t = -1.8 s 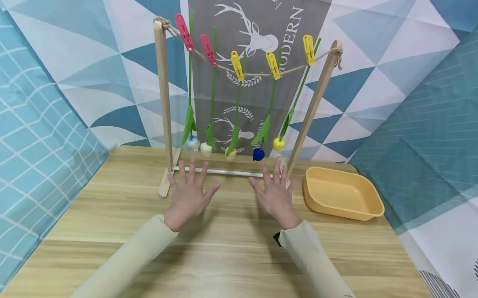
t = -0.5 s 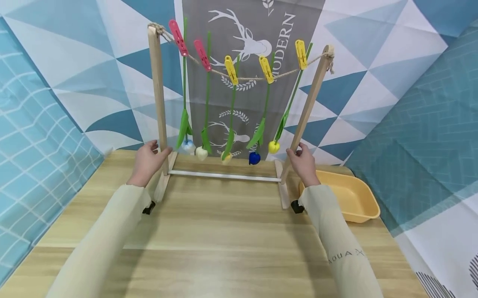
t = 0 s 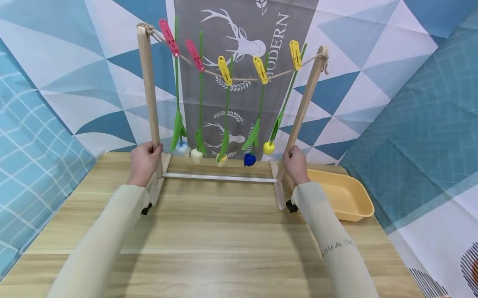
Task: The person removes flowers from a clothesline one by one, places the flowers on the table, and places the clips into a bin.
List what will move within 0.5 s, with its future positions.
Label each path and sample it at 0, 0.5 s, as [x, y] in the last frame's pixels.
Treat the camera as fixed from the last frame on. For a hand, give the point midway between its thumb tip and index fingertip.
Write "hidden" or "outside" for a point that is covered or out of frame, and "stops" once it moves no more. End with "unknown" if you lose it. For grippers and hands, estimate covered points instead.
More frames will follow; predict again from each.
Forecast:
pink clothespin: [169, 37] [158, 34]

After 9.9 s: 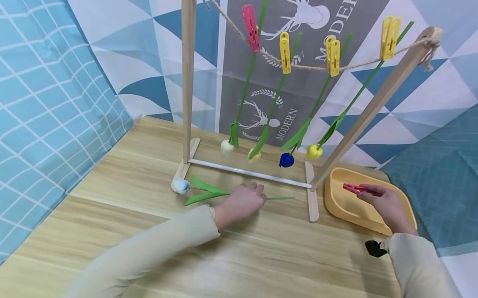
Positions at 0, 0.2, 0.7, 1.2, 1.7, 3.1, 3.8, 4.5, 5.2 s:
light blue tulip: [232, 194] [239, 197] [238, 195] [238, 197] [237, 198] [236, 202] [236, 207] stops
pink clothespin: [356, 190] [351, 190] [344, 190] [342, 192] [341, 193] [340, 199] stops
left hand: [253, 199] [257, 203] [256, 203] [257, 204] [254, 204] [253, 207] [241, 198] [225, 166] [213, 129]
right hand: [357, 191] [351, 192] [340, 192] [337, 196] [335, 199] [343, 187] [337, 181] [308, 175] [289, 160]

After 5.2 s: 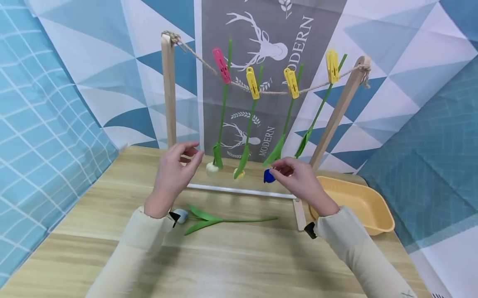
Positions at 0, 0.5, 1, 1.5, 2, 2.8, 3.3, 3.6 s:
left hand: [196, 150] [200, 137] [209, 125] [212, 122] [215, 120] stops
right hand: [267, 171] [255, 159] [244, 147] [235, 133] [226, 98] [213, 43] [210, 42] [213, 51]

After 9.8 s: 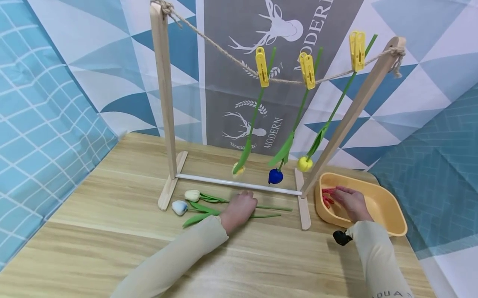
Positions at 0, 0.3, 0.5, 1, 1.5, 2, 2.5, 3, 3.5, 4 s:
left hand: [245, 208] [245, 208] [245, 208] [245, 209] [241, 207] [224, 197] [215, 172] [226, 132] [242, 115] unknown
right hand: [333, 190] [332, 189] [332, 189] [335, 192] [338, 187] [334, 181] [315, 164] [298, 124] [279, 67] unknown

